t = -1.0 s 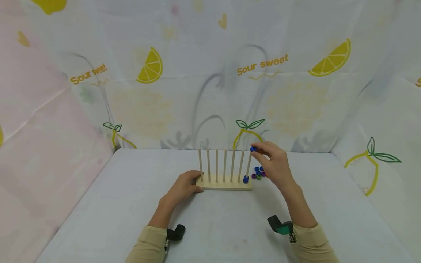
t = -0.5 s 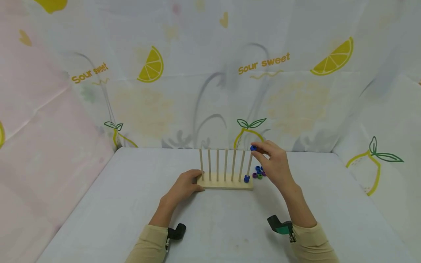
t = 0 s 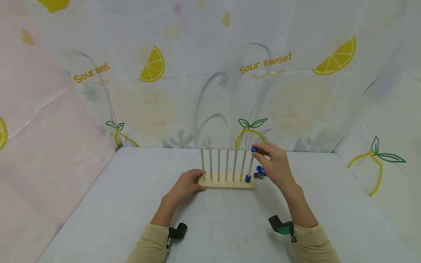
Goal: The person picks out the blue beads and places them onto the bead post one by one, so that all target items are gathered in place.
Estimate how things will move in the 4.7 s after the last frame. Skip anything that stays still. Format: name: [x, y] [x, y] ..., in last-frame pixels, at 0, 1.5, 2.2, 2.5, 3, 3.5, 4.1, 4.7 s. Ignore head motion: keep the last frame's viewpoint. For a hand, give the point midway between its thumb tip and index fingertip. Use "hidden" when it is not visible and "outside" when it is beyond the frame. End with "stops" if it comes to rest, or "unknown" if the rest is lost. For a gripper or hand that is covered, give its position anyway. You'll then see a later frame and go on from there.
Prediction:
blue bead: [254, 150] [252, 157] [251, 161] [251, 164] [250, 167] [249, 170] [249, 172] [249, 174]
right hand: [249, 151] [248, 159] [247, 165] [246, 166] [246, 170] [245, 172] [245, 174] [245, 177]

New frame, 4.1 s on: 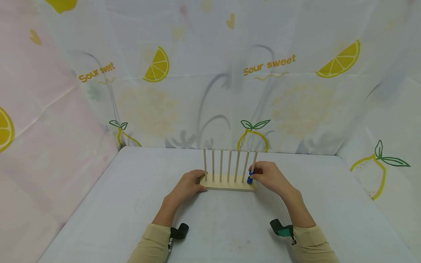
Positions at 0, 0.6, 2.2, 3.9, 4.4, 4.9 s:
right hand: [248, 175] [247, 178] [257, 173] [261, 173] [259, 173] [257, 173]

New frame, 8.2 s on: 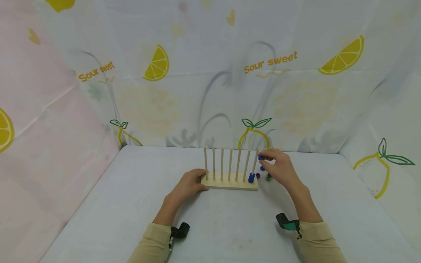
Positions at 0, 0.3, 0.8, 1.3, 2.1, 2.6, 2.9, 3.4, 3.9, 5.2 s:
blue bead: [261, 158] [261, 156] [261, 153] [262, 149] [257, 150] [257, 151] [257, 152] [256, 153] [255, 156] [253, 163]
right hand: [257, 159] [257, 157] [256, 153] [257, 151] [253, 150] [252, 152] [252, 153] [251, 155] [251, 159] [249, 166]

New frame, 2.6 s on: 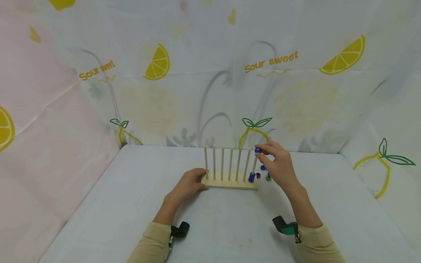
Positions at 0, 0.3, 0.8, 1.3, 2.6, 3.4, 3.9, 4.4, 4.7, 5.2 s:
blue bead: [257, 150] [257, 151] [257, 153] [255, 156] [254, 162] [254, 167] [253, 170] stops
right hand: [252, 151] [252, 152] [251, 155] [251, 159] [250, 165] [250, 170] [249, 173] [248, 175] [248, 175] [252, 173]

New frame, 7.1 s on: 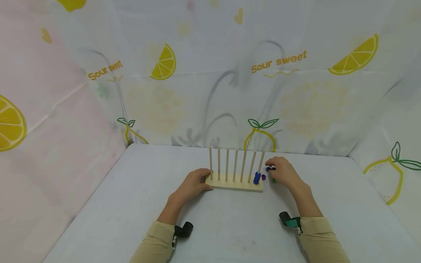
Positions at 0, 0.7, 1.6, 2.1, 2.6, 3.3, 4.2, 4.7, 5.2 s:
blue bead: [268, 169] [268, 170] [268, 170] [268, 170] [267, 168] [265, 166] [266, 160] [267, 156] [268, 154]
right hand: [265, 168] [265, 171] [264, 172] [264, 171] [263, 170] [261, 168] [262, 161] [263, 157] [263, 155]

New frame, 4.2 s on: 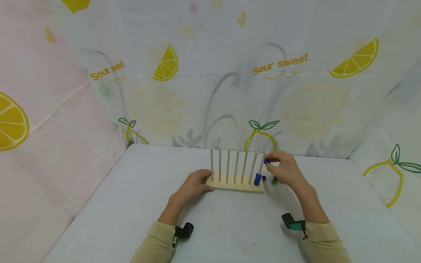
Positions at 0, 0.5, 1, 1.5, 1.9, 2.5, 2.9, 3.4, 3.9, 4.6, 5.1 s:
blue bead: [266, 161] [268, 157] [269, 155] [269, 152] [269, 151] [265, 152] [264, 153] [263, 156] [263, 158] [261, 163] [261, 167]
right hand: [263, 162] [264, 158] [264, 156] [265, 153] [264, 152] [261, 153] [260, 155] [259, 157] [259, 161] [258, 166] [256, 169]

